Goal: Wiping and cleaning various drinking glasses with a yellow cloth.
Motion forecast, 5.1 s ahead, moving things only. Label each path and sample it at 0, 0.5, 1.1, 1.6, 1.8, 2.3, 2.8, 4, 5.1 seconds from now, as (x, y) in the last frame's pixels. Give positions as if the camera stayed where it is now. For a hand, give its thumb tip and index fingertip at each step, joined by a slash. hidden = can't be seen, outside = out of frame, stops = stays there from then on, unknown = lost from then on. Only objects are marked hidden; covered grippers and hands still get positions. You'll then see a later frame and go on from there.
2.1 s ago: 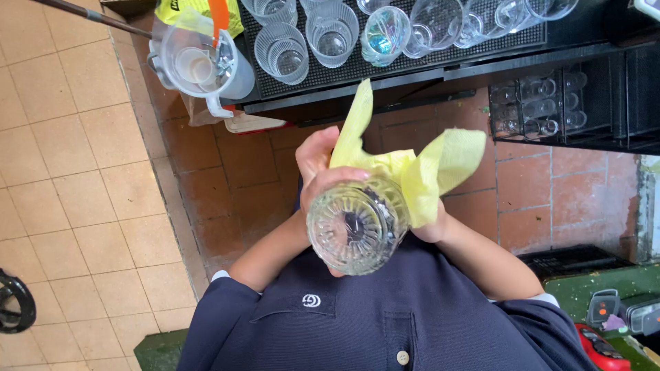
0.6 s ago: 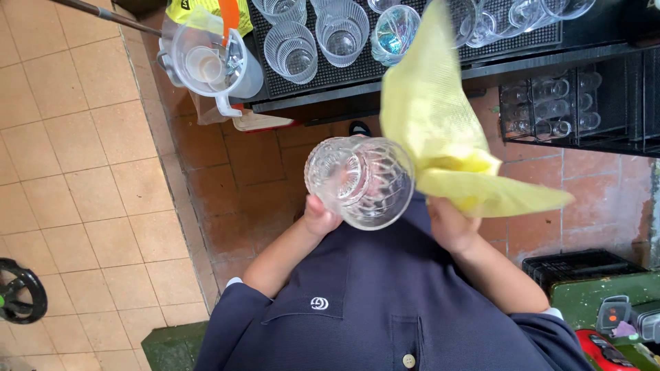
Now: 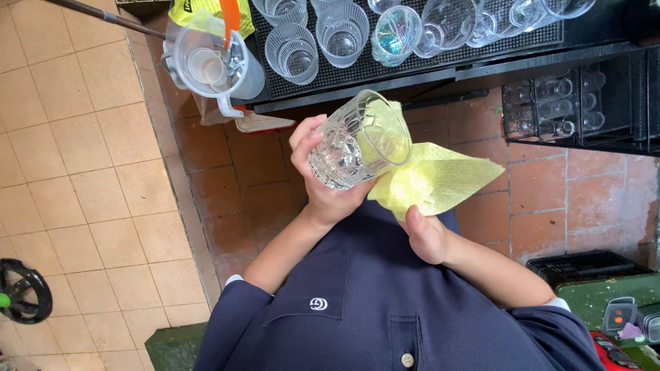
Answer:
patterned cut-glass tumbler: (359, 141) (387, 150) (393, 206) (361, 150) (387, 178) (375, 159) (387, 182) (352, 194) (354, 204)
yellow cloth: (425, 175) (401, 134) (405, 135) (426, 183) (461, 197) (406, 204) (434, 206) (377, 179) (405, 169)
left hand: (384, 168)/(317, 135) (377, 167)/(366, 133) (388, 222)/(379, 177) (374, 214)/(331, 140) (394, 234)/(346, 141) (380, 188)/(356, 152) (366, 236)/(330, 155) (356, 224)/(330, 163) (372, 244)/(344, 151)
right hand: (409, 209)/(386, 184) (368, 223)/(361, 178) (436, 138)/(397, 132) (413, 208)/(387, 166) (403, 223)/(391, 181) (390, 217)/(378, 191) (424, 194)/(403, 181) (380, 213)/(367, 200) (423, 183)/(391, 160)

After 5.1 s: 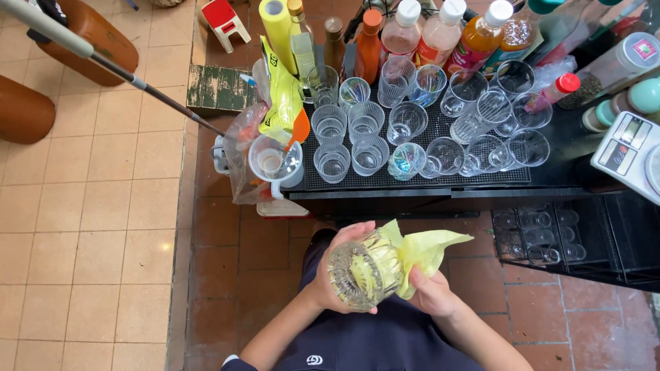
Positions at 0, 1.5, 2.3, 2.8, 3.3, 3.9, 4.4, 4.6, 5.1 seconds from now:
patterned cut-glass tumbler: (365, 270) (355, 288) (367, 275) (361, 245) (383, 291) (389, 249) (389, 260) (385, 245) (374, 232)
yellow cloth: (406, 256) (377, 251) (407, 259) (403, 269) (415, 243) (430, 264) (420, 235) (420, 241) (410, 276)
left hand: (377, 310)/(362, 226) (369, 308)/(377, 256) (371, 312)/(367, 242) (377, 281)/(359, 216) (380, 320)/(391, 254) (398, 290)/(392, 226) (376, 295)/(385, 227) (385, 283)/(364, 212) (366, 255)/(362, 209)
right hand: (421, 268)/(395, 247) (379, 311)/(346, 280) (378, 296)/(361, 250) (368, 294)/(360, 272) (410, 251)/(369, 226) (421, 250)/(427, 212) (427, 228)/(383, 204) (424, 253)/(403, 222) (391, 286)/(380, 255)

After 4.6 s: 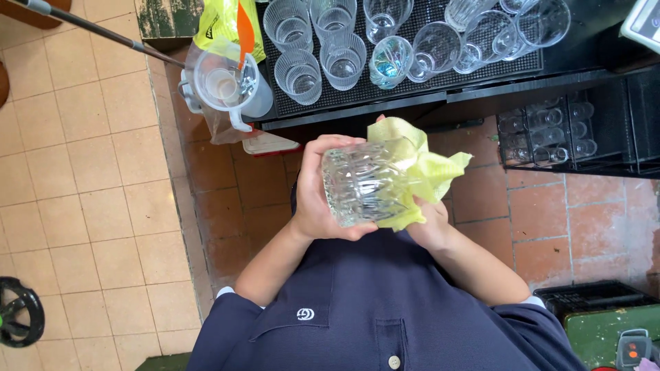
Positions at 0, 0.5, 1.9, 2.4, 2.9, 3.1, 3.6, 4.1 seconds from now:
patterned cut-glass tumbler: (371, 183) (359, 167) (378, 188) (373, 191) (361, 172) (371, 185) (372, 189) (352, 194)
yellow cloth: (416, 170) (405, 209) (415, 211) (410, 203) (399, 178) (393, 196) (393, 196) (412, 195)
left hand: (374, 227)/(342, 147) (351, 197)/(344, 140) (350, 228)/(355, 145) (354, 223)/(355, 155) (343, 197)/(338, 140) (353, 215)/(349, 150) (342, 234)/(343, 147) (324, 209)/(339, 152)
right hand: (419, 185)/(395, 148) (384, 223)/(371, 190) (404, 215)/(394, 194) (400, 223)/(393, 194) (389, 206)/(380, 201) (386, 218)/(369, 206) (393, 227)/(380, 200) (372, 223)/(364, 201)

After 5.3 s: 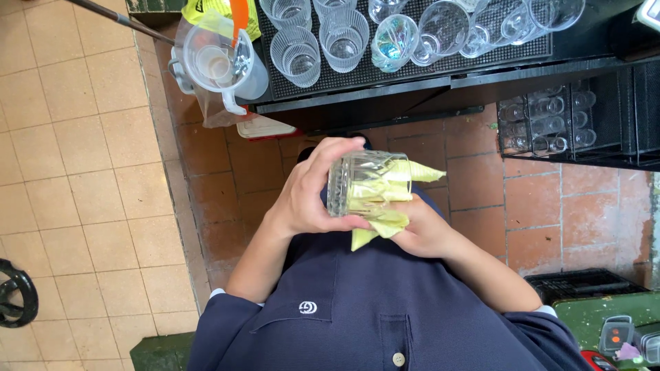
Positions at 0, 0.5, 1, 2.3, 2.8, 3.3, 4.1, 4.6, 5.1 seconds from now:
patterned cut-glass tumbler: (369, 184) (345, 172) (361, 207) (367, 131) (326, 178) (354, 206) (347, 174) (355, 188) (344, 185)
yellow cloth: (383, 198) (418, 175) (374, 146) (374, 161) (389, 126) (367, 140) (374, 218) (394, 213) (391, 186)
left hand: (367, 226)/(357, 143) (354, 211)/(320, 142) (363, 234)/(359, 164) (356, 172)/(331, 145) (327, 215)/(302, 129) (357, 232)/(356, 167) (345, 227)/(303, 141) (353, 225)/(340, 139) (335, 206)/(340, 145)
right hand: (376, 226)/(361, 210) (432, 201)/(412, 173) (381, 227)/(361, 173) (356, 246)/(354, 182) (382, 228)/(362, 176) (375, 216)/(344, 182) (399, 242)/(358, 213) (453, 211)/(383, 177) (364, 246)/(352, 195)

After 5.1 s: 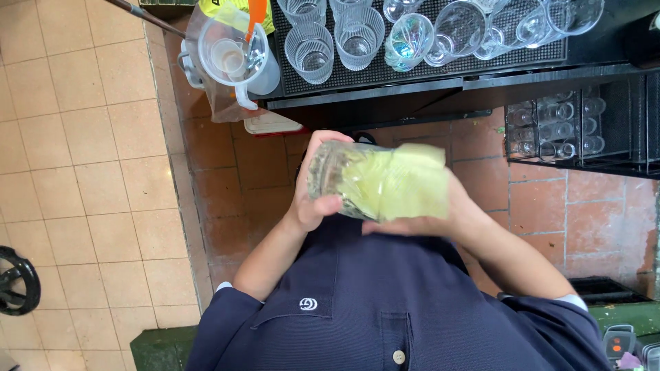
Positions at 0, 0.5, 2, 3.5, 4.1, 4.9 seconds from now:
patterned cut-glass tumbler: (352, 180) (347, 168) outside outside stops
yellow cloth: (397, 183) (385, 181) (517, 167) (491, 148) (518, 122) (382, 159)
smooth clear tapered glass: (401, 7) (401, 7) hidden outside outside (302, 174)
left hand: (342, 201)/(348, 141) (332, 187)/(344, 129) outside (427, 19)/outside outside (335, 206)/(317, 126)
right hand: (368, 243)/(358, 191) (362, 219)/(349, 170) (562, 176)/(528, 134) (531, 152)/(498, 120) (523, 142)/(530, 119) (351, 208)/(346, 185)

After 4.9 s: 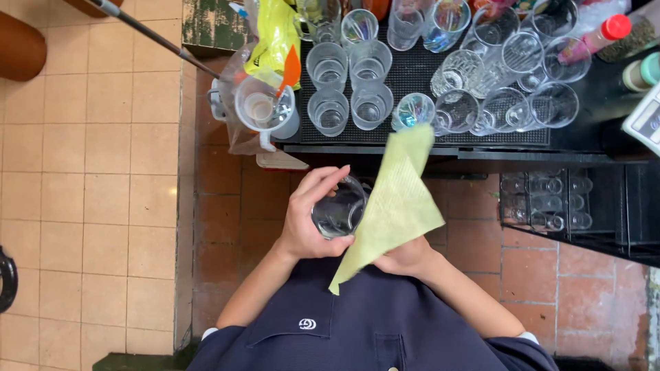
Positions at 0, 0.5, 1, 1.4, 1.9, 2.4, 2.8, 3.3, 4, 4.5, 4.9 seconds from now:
yellow cloth: (394, 203) (349, 177) (337, 191) (313, 137) (350, 210) (329, 172) (339, 182) (348, 159) (376, 166) (356, 179) (359, 179)
smooth clear tapered glass: (339, 208) (301, 186) (291, 177) (278, 127) (309, 176) (306, 147) (301, 142) (302, 152) (333, 145) (341, 166) (344, 159)
left hand: (352, 238)/(346, 168) (316, 219)/(288, 140) (254, 187)/(279, 120) (285, 150)/(262, 89) (255, 180)/(293, 99) (303, 172)/(263, 88) (284, 167)/(283, 102) (313, 181)/(306, 111) (341, 179)/(337, 111) (336, 195)/(348, 130) (343, 191)/(346, 127)
right hand: (361, 243)/(359, 221) (323, 220)/(322, 173) (303, 187)/(301, 136) (274, 177)/(280, 112) (332, 195)/(332, 153) (312, 179)/(320, 142) (321, 191)/(323, 159) (336, 182)/(338, 148) (365, 191)/(376, 150) (368, 202)/(352, 178) (348, 202)/(345, 188)

